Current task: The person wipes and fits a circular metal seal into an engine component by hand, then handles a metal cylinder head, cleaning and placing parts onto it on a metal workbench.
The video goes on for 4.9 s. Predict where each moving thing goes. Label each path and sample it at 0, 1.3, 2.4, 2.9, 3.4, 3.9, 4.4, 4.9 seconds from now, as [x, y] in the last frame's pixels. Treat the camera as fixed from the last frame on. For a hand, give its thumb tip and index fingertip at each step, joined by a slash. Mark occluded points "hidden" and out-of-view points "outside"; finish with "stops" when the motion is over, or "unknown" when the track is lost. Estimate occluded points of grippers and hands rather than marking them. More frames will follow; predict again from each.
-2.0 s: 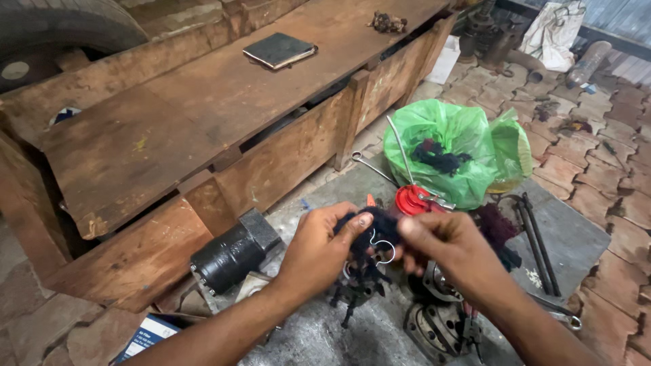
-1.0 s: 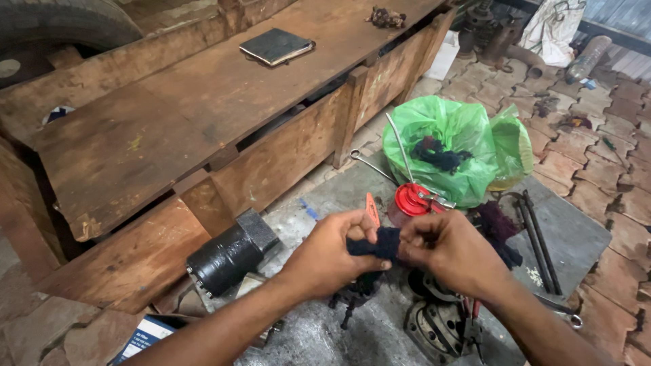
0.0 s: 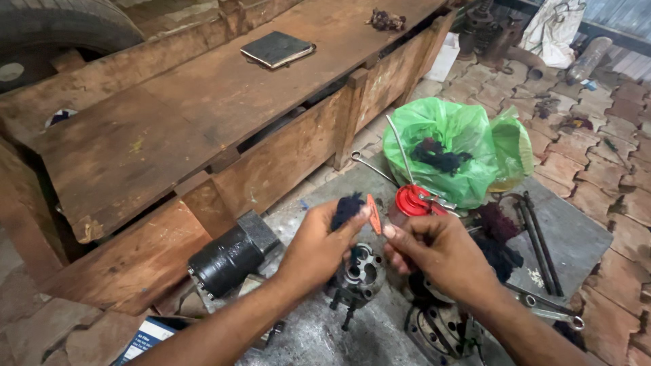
dark cleaning rag: [348, 211] [330, 224] [324, 328] stops
thin double-loop seal: hidden [383, 213] [381, 241] [351, 256] stops
left hand: [365, 214]/[367, 226] [359, 235]/[353, 239] [316, 283]/[321, 267] [335, 262]/[337, 270] [340, 272]/[332, 270] stops
right hand: [386, 233]/[386, 252] [407, 217]/[400, 203] [387, 237]/[381, 233] [363, 246]/[356, 244] [362, 246]/[357, 241] [360, 246]/[360, 240] [359, 249]/[361, 243] [355, 262]/[357, 245]

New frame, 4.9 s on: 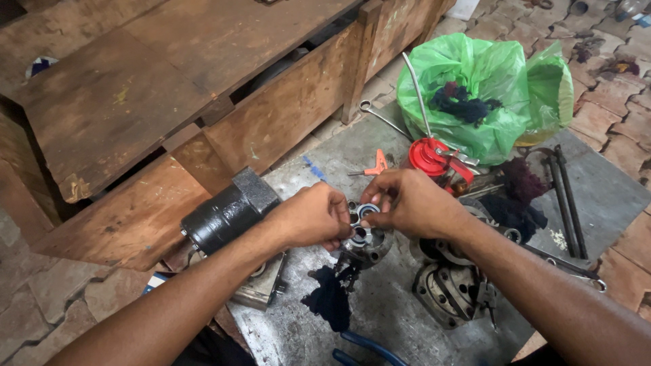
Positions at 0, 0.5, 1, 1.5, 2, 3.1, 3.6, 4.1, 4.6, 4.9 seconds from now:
left hand: [349, 233]/[342, 231] [346, 234]/[342, 230] [346, 233]/[341, 232] [354, 223]/[346, 223] [354, 231]/[353, 216] [344, 228]/[367, 209] [359, 221]/[366, 213] [357, 216]/[363, 215] [360, 226]/[362, 214] [362, 226]/[363, 213]
right hand: [366, 226]/[368, 207] [366, 226]/[369, 207] [375, 213]/[370, 205] [380, 206]/[377, 207] [379, 208]/[375, 205] [381, 214]/[379, 208] stops

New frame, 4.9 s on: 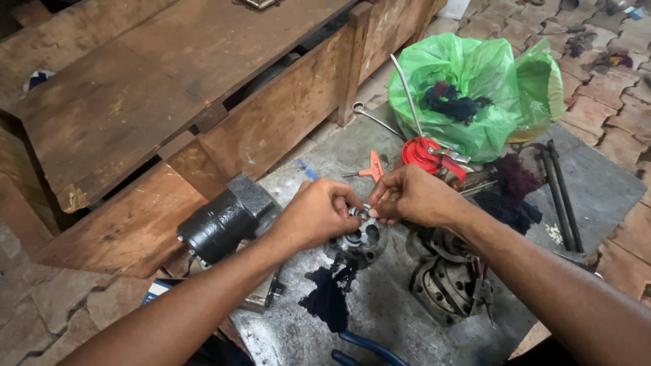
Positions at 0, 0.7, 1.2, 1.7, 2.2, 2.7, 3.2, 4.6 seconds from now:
thin double-loop seal: [359, 213] [360, 215] [360, 216] [360, 217] [357, 218] [357, 219] [354, 221] [351, 226]
left hand: [356, 225]/[357, 212] [353, 223]/[354, 212] [354, 224]/[354, 213] [353, 224]/[354, 213] [349, 226]/[351, 215] [352, 225]/[353, 214] [342, 238]/[356, 215] [338, 241]/[341, 232]
right hand: [372, 213]/[374, 208] [366, 240]/[368, 211] [368, 241]/[365, 209] [368, 244]/[366, 208] [364, 245]/[362, 208] [364, 240]/[361, 211] [363, 245]/[363, 210] [385, 235]/[367, 196]

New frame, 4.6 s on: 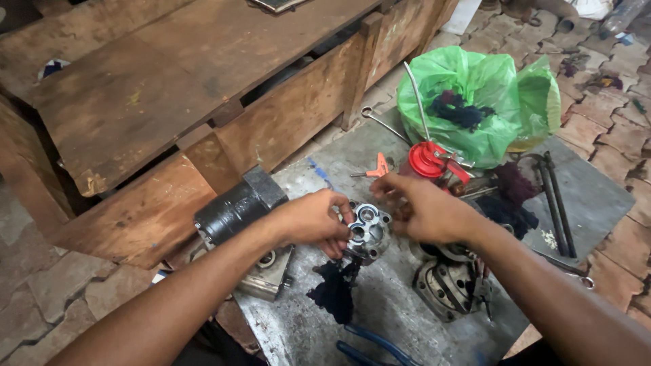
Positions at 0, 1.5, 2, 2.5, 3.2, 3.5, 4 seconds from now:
thin double-loop seal: [359, 222] [382, 225] [382, 200] stops
figure-eight metal bearing block: [362, 224] [382, 226] [382, 210] stops
left hand: [347, 235]/[349, 227] [383, 202]/[406, 190] [387, 207]/[396, 179] [387, 209]/[393, 179] [388, 207]/[391, 180] [390, 207]/[393, 180] [391, 210]/[395, 187]
right hand: [393, 231]/[375, 193] [415, 236]/[397, 195] [421, 227]/[410, 191] [414, 225]/[407, 188] [407, 218]/[400, 189] stops

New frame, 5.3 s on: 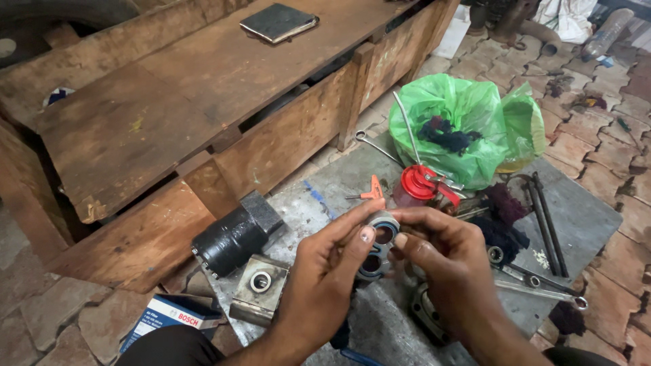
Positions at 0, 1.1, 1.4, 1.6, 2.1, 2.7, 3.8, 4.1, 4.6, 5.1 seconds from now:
thin double-loop seal: [376, 244] [380, 242] [381, 242] [383, 243] [384, 227] [388, 232] [382, 213] [382, 215] [389, 213] [392, 215]
figure-eight metal bearing block: [376, 246] [379, 247] [380, 248] [382, 249] [381, 235] [383, 239] [382, 217] [382, 220] [389, 218] [392, 220]
left hand: [369, 236]/[382, 206] [373, 238]/[384, 208] [376, 240]/[387, 211] [378, 242]/[390, 212] [373, 231]/[385, 211] [377, 237]/[389, 216] [354, 215]/[365, 198] [355, 216]/[365, 197] [361, 221]/[367, 199] [365, 223]/[373, 202]
right hand: [401, 240]/[390, 219] [399, 236]/[389, 221] [399, 236]/[389, 225] [399, 236]/[389, 225] [403, 231]/[391, 220] [404, 235]/[395, 226] [415, 216]/[405, 207] [413, 217]/[399, 210] [420, 217]/[407, 208] [421, 218]/[406, 210]

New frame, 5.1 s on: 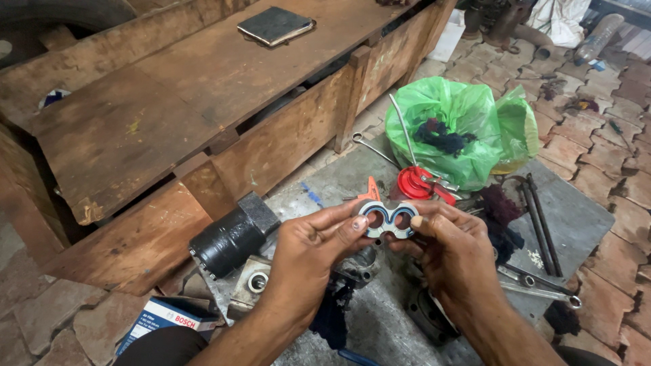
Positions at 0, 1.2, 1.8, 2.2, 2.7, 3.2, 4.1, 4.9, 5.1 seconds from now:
right hand: [417, 218]/[403, 210] [412, 215]/[399, 213] [412, 218]/[399, 214] [404, 222]/[393, 218] [402, 224]/[391, 218] [400, 224]/[390, 217] [395, 227]/[388, 215] [392, 230]/[386, 218] [395, 225]/[388, 212]

